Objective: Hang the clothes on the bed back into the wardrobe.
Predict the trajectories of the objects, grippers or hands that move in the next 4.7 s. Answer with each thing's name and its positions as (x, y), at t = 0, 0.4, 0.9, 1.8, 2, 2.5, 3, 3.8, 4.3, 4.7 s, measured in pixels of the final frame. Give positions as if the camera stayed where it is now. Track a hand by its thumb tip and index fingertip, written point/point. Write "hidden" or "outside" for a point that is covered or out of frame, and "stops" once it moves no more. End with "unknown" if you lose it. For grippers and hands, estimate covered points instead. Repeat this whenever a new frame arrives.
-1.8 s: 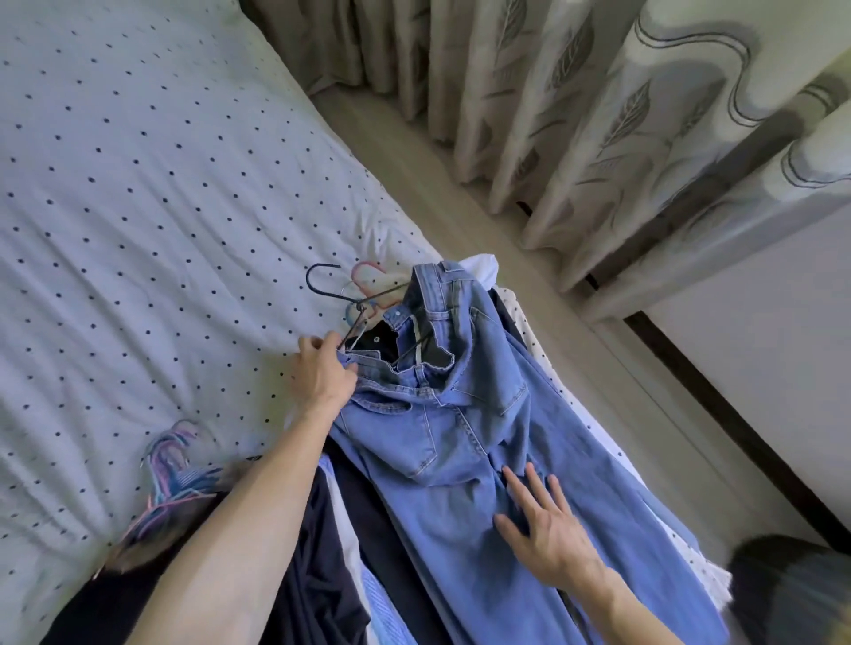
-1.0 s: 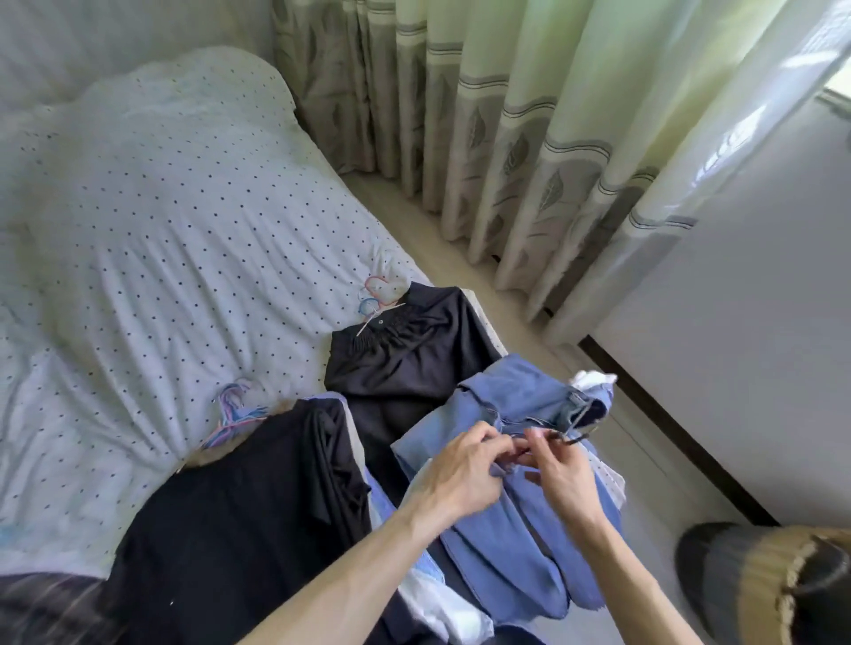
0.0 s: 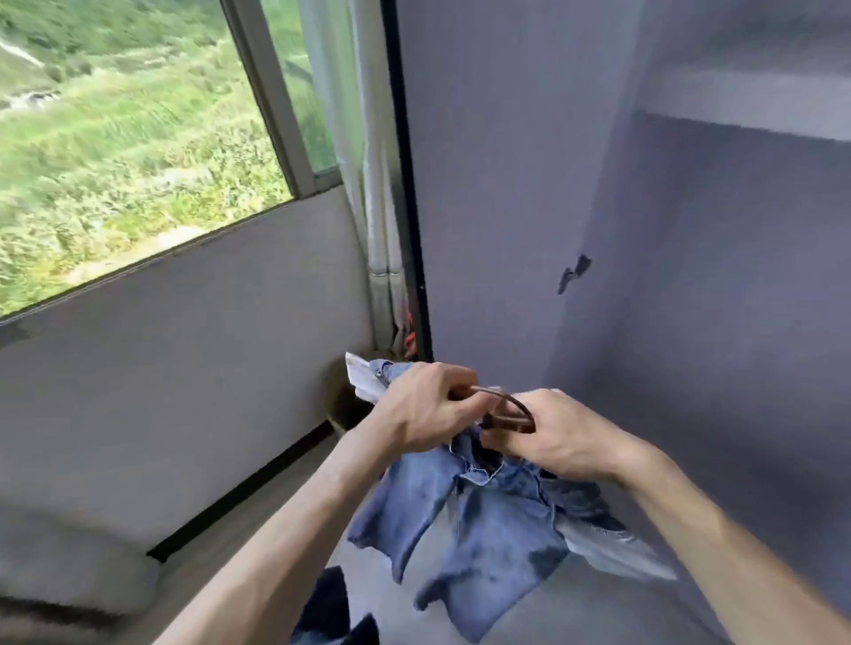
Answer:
blue jeans on a dark hanger: (472, 512) (612, 444) (645, 410) (609, 262) (623, 247) (654, 230) (643, 241) (619, 291) stops
left hand: (496, 388)/(453, 407) (659, 364)/(621, 372) (738, 262)/(688, 284) (596, 131)/(623, 64) (598, 128)/(625, 64) (594, 125)/(624, 65) (598, 129)/(626, 69) (535, 257)/(557, 208) (440, 495)/(423, 476) outside
right hand: (480, 435)/(513, 443) (763, 445)/(744, 452) (718, 429)/(712, 428) (635, 220)/(648, 215) (638, 199)/(646, 195) (655, 200)/(648, 208) (624, 199)/(627, 202) (592, 260)/(587, 239) (509, 414)/(489, 410) (383, 524)/(357, 522)

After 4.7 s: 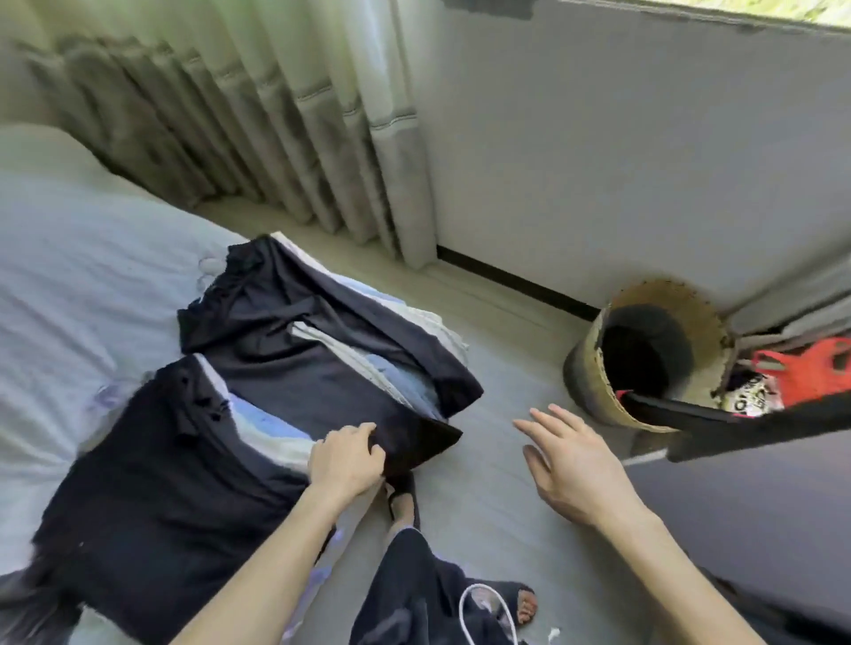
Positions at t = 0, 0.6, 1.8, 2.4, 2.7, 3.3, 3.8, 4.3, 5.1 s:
black trousers on a white hanger: (326, 359) (326, 359) (316, 333) (330, 328) (343, 331) (376, 417) (559, 634) outside outside
left hand: (376, 443)/(375, 419) (216, 383)/(219, 375) (180, 308)/(180, 304) (235, 334)/(235, 319) (257, 341)/(274, 319) (395, 347)/(436, 310) outside unknown
right hand: (525, 445)/(515, 413) (295, 337)/(294, 330) (238, 309)/(262, 304) (244, 308)/(245, 308) (275, 306)/(290, 315) (389, 418)/(393, 416) outside outside outside

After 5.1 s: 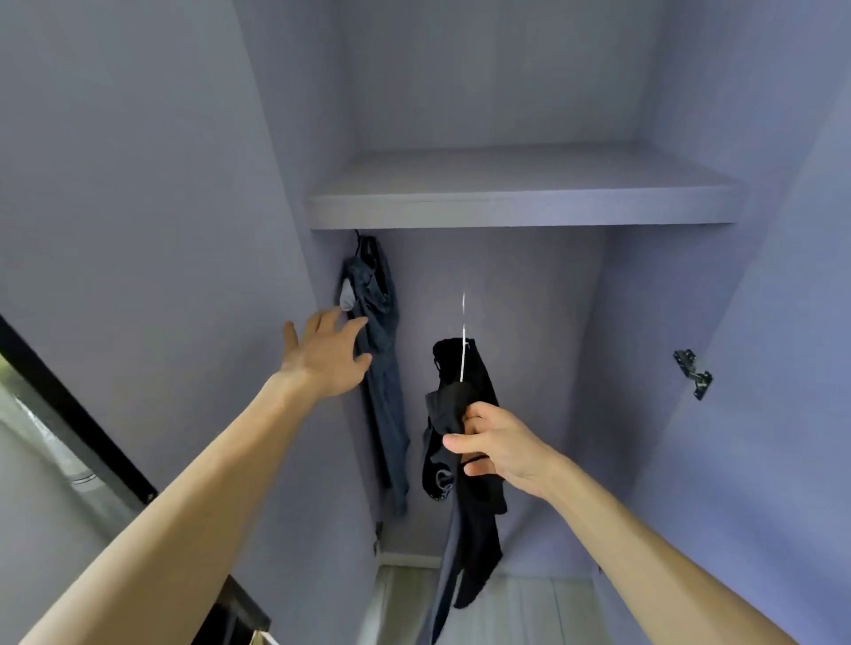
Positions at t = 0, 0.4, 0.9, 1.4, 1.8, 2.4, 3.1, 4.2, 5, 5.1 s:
black trousers on a white hanger: (465, 472) (440, 415) (418, 351) (402, 348) (399, 350) (396, 332) (393, 347) stops
left hand: (367, 350)/(362, 313) (294, 290)/(292, 247) (286, 287)/(291, 246) (283, 287)/(290, 244) (283, 285)/(290, 243) (282, 337)/(287, 292) outside unknown
right hand: (442, 440)/(444, 427) (411, 351)/(419, 343) (390, 288)/(398, 281) (377, 298)/(383, 290) (367, 297)/(379, 274) (369, 315)/(373, 290) outside unknown

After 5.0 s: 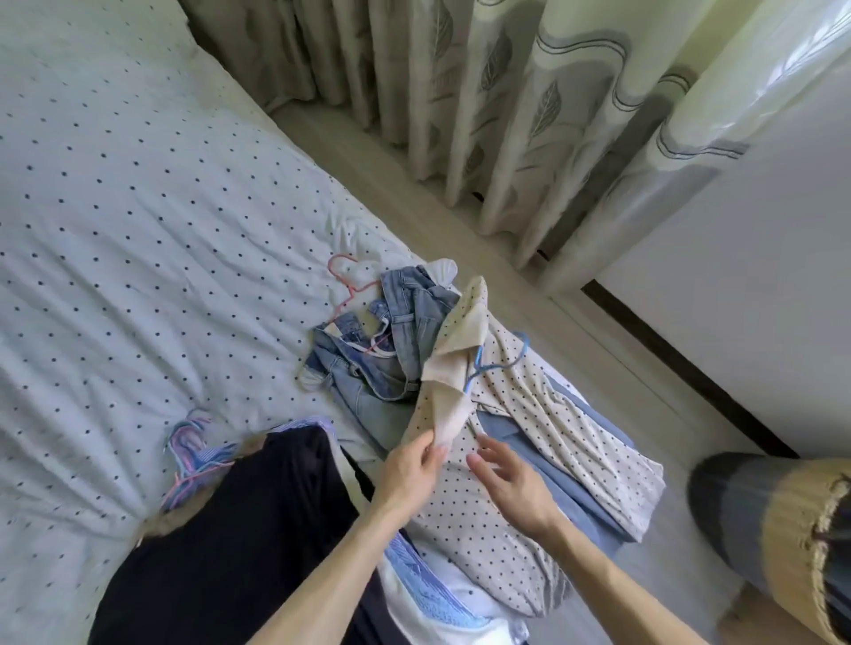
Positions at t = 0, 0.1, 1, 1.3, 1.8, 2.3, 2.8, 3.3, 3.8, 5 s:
cream polka-dot trousers on a blue hanger: (479, 419) (512, 449) hidden hidden hidden hidden hidden hidden hidden hidden
left hand: (443, 443)/(437, 460) (501, 473)/(491, 478) unknown
right hand: (467, 456)/(473, 439) (490, 453)/(492, 455) outside unknown

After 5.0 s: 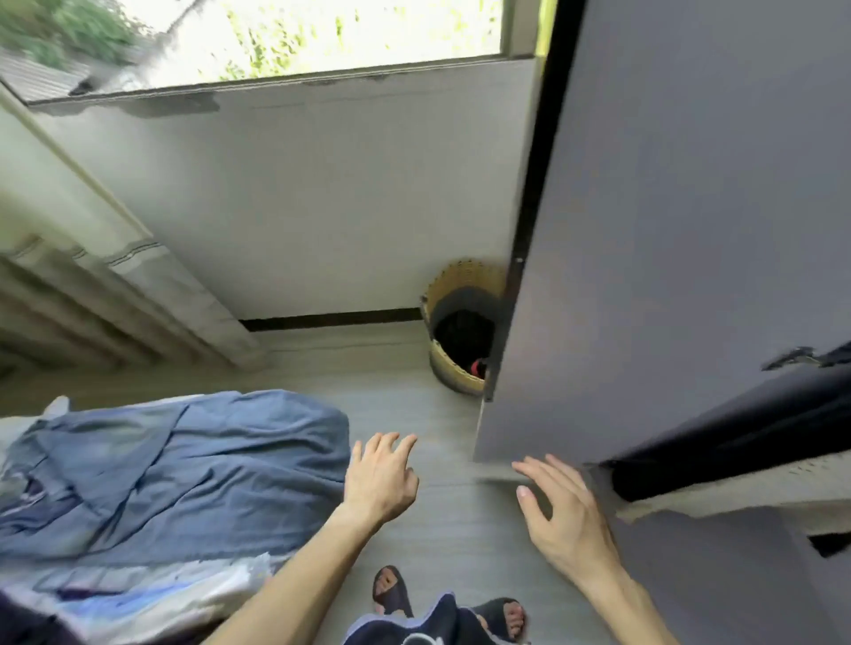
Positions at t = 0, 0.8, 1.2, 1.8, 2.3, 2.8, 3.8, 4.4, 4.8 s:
light faded jeans on a pink hanger: (186, 472) (186, 472) (186, 472) (67, 476) (48, 469) (116, 478) (472, 590) outside outside
left hand: (407, 472)/(409, 441) (30, 591)/(45, 582) outside outside outside (37, 499)/(50, 490) (531, 551)/(577, 564) outside outside
right hand: (522, 491)/(514, 467) (98, 536)/(100, 524) (80, 511)/(79, 493) (111, 516)/(112, 494) outside/(3, 497) (79, 476)/(83, 476) outside outside outside

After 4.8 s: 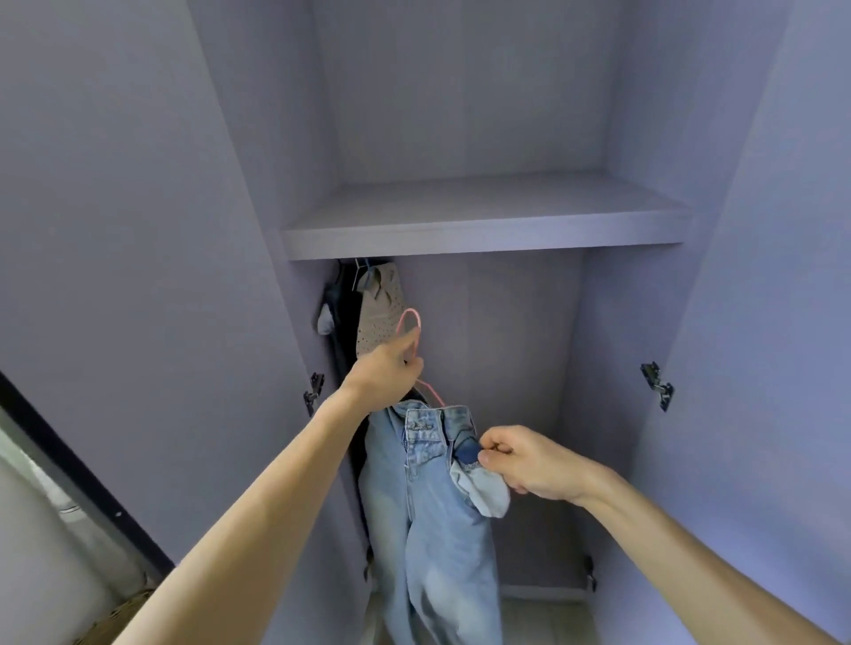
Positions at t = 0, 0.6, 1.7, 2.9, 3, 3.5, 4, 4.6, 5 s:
light faded jeans on a pink hanger: (432, 512) (432, 459) (410, 367) (392, 346) (391, 351) (384, 367) hidden hidden hidden
left hand: (415, 356)/(420, 316) (280, 319)/(273, 275) (276, 305)/(276, 268) (271, 321)/(273, 282) (273, 351)/(274, 311) outside unknown
right hand: (478, 453)/(484, 467) (440, 398)/(445, 408) (395, 318)/(397, 324) (370, 331)/(376, 293) (374, 334)/(376, 306) (322, 517)/(297, 513) outside unknown

